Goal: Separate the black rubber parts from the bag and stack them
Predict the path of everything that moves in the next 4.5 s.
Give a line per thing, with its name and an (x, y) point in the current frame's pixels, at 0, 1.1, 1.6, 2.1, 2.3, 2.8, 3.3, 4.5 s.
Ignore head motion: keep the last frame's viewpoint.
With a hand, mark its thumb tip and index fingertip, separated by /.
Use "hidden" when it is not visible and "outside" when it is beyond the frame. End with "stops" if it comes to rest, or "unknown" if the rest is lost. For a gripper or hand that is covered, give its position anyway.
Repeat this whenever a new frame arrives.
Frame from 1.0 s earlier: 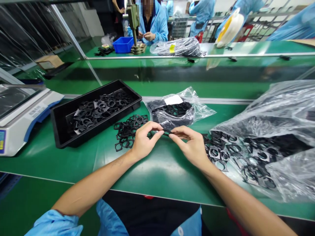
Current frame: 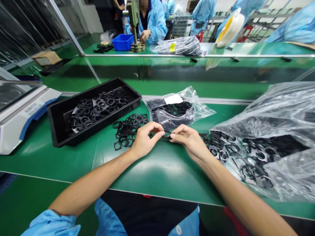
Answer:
left hand: (163, 131)/(162, 132) (163, 132)/(163, 134) (167, 133)/(162, 130) (167, 135)/(165, 133) (167, 136)/(165, 134) (169, 135)/(163, 132) (168, 137)/(167, 131) (167, 132)/(161, 130)
right hand: (169, 134)/(175, 135) (172, 134)/(172, 135) (167, 133)/(172, 133) (169, 132)/(174, 134) (168, 131)/(174, 133) (169, 131)/(173, 133) (168, 134)/(166, 134) (167, 133)/(168, 135)

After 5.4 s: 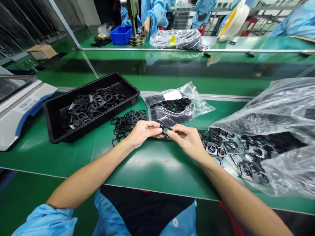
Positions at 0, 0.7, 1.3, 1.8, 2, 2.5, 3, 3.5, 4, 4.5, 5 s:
black square plate with rubber ring: (165, 130) (166, 132) (167, 132) (164, 130) (165, 130) (165, 129) (166, 131) (165, 128) (166, 129) (125, 83) hidden
left hand: (165, 130)/(162, 129) (167, 132)/(163, 129) (166, 132)/(163, 129) (164, 128)/(161, 126) (165, 128)/(162, 126) (166, 129)/(161, 126) (166, 129)/(162, 127) (163, 130)/(161, 127) (164, 132)/(164, 127) (122, 85)/(118, 84) (140, 118)/(144, 113)
right hand: (166, 131)/(168, 137) (165, 130)/(168, 137) (167, 130)/(167, 128) (165, 130)/(167, 131) (166, 129)/(168, 127) (171, 123)/(168, 127) (167, 128)/(169, 127) (166, 132)/(167, 125) (169, 127)/(170, 128) (164, 133)/(164, 138) (164, 135)/(163, 141)

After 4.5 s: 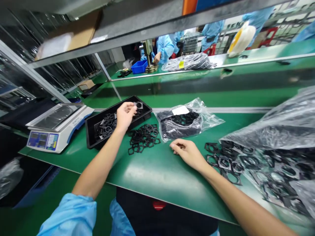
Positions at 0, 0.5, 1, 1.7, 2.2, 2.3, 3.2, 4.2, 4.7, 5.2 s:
black rubber gasket ring: hidden hidden hidden (167, 146) (170, 147) (171, 146) (168, 138) (169, 141) stops
black square plate with round hole: hidden hidden hidden hidden (211, 149) (211, 148) (171, 142) stops
left hand: (137, 106)/(134, 106) (150, 132)/(154, 128) (150, 133)/(153, 135) (170, 144)/(174, 145) (170, 147)/(173, 147) (171, 145)/(173, 145) (167, 136)/(168, 138) (168, 138)/(168, 139) (167, 138)/(167, 137) (167, 138)/(168, 139)
right hand: (170, 145)/(171, 150) (170, 147)/(170, 152) (170, 149)/(168, 153) (170, 151)/(172, 157) (215, 149)/(207, 147) (215, 148)/(208, 147) (169, 139)/(173, 148) (168, 141)/(173, 148) (171, 141)/(172, 144) (172, 140)/(172, 146)

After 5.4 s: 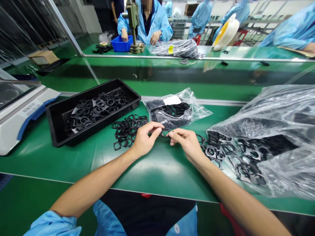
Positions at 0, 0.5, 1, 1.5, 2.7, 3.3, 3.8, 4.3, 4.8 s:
black rubber gasket ring: (165, 132) (167, 131) (167, 134) (166, 133) (170, 137) (166, 142) (166, 140) (168, 135) (169, 134)
black square plate with round hole: (166, 133) (167, 132) (167, 134) (167, 134) (170, 137) (166, 143) (166, 141) (168, 136) (169, 134)
left hand: (160, 128)/(164, 128) (162, 130)/(165, 130) (163, 132)/(162, 135) (167, 132)/(162, 131) (170, 139)/(167, 137) (171, 145)/(160, 138) (169, 146)/(160, 135) (169, 138)/(163, 133) (166, 136)/(167, 133)
right hand: (168, 131)/(170, 139) (171, 133)/(171, 128) (170, 135)/(173, 138) (168, 131)/(170, 132) (169, 132)/(170, 136) (166, 137)/(168, 139) (167, 136)/(169, 138) (170, 132)/(171, 134) (168, 131)/(168, 131)

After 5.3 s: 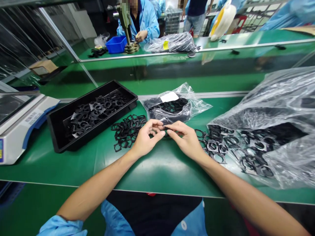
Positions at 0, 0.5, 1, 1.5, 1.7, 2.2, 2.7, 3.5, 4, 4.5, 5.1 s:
black rubber gasket ring: (165, 129) (163, 128) (165, 129) (165, 131) (164, 131) (165, 133) (166, 135) (165, 133) stops
black square plate with round hole: (165, 129) (163, 127) (165, 129) (165, 131) (164, 131) (165, 133) (166, 135) (165, 133) stops
left hand: (165, 132)/(162, 125) (164, 127)/(158, 126) (165, 129)/(160, 127) (165, 130)/(160, 127) (165, 130)/(161, 127) (165, 133)/(162, 130) (165, 138)/(163, 135) (165, 131)/(162, 128) (165, 130)/(163, 128) (165, 131)/(163, 129) (167, 132)/(164, 132)
right hand: (166, 130)/(163, 128) (164, 129)/(166, 133) (165, 130)/(167, 133) (165, 129)/(168, 134) (164, 129)/(168, 136) (166, 130)/(169, 136) (164, 131)/(168, 137) (166, 131)/(168, 131) (167, 129)/(169, 128) (167, 128)/(169, 131) (167, 129)/(167, 131)

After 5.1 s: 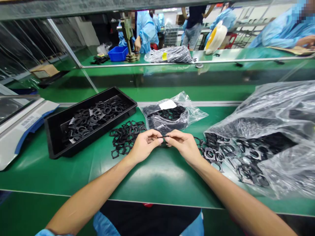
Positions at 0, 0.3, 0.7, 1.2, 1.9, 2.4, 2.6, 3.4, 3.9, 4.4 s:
black rubber gasket ring: (164, 140) (163, 139) (162, 135) (163, 138) (161, 138) (162, 137) (162, 137) (152, 130) hidden hidden
black square plate with round hole: (164, 140) (163, 139) (162, 135) (163, 138) (161, 138) (162, 137) (162, 137) (152, 130) hidden hidden
left hand: (165, 139)/(161, 139) (165, 137)/(161, 137) (162, 134)/(158, 133) (164, 137)/(159, 134) (162, 134)/(158, 133) (160, 131)/(160, 133) (161, 133)/(161, 131) (155, 126)/(152, 123) (113, 113)/(115, 110) (137, 132)/(138, 132)
right hand: (164, 137)/(164, 138) (164, 137)/(164, 135) (164, 137)/(164, 134) (164, 134)/(166, 136) (163, 139)/(163, 138) (164, 135)/(165, 134) (164, 135)/(165, 133) (167, 130)/(166, 134) (164, 133)/(164, 139) (161, 139)/(163, 144)

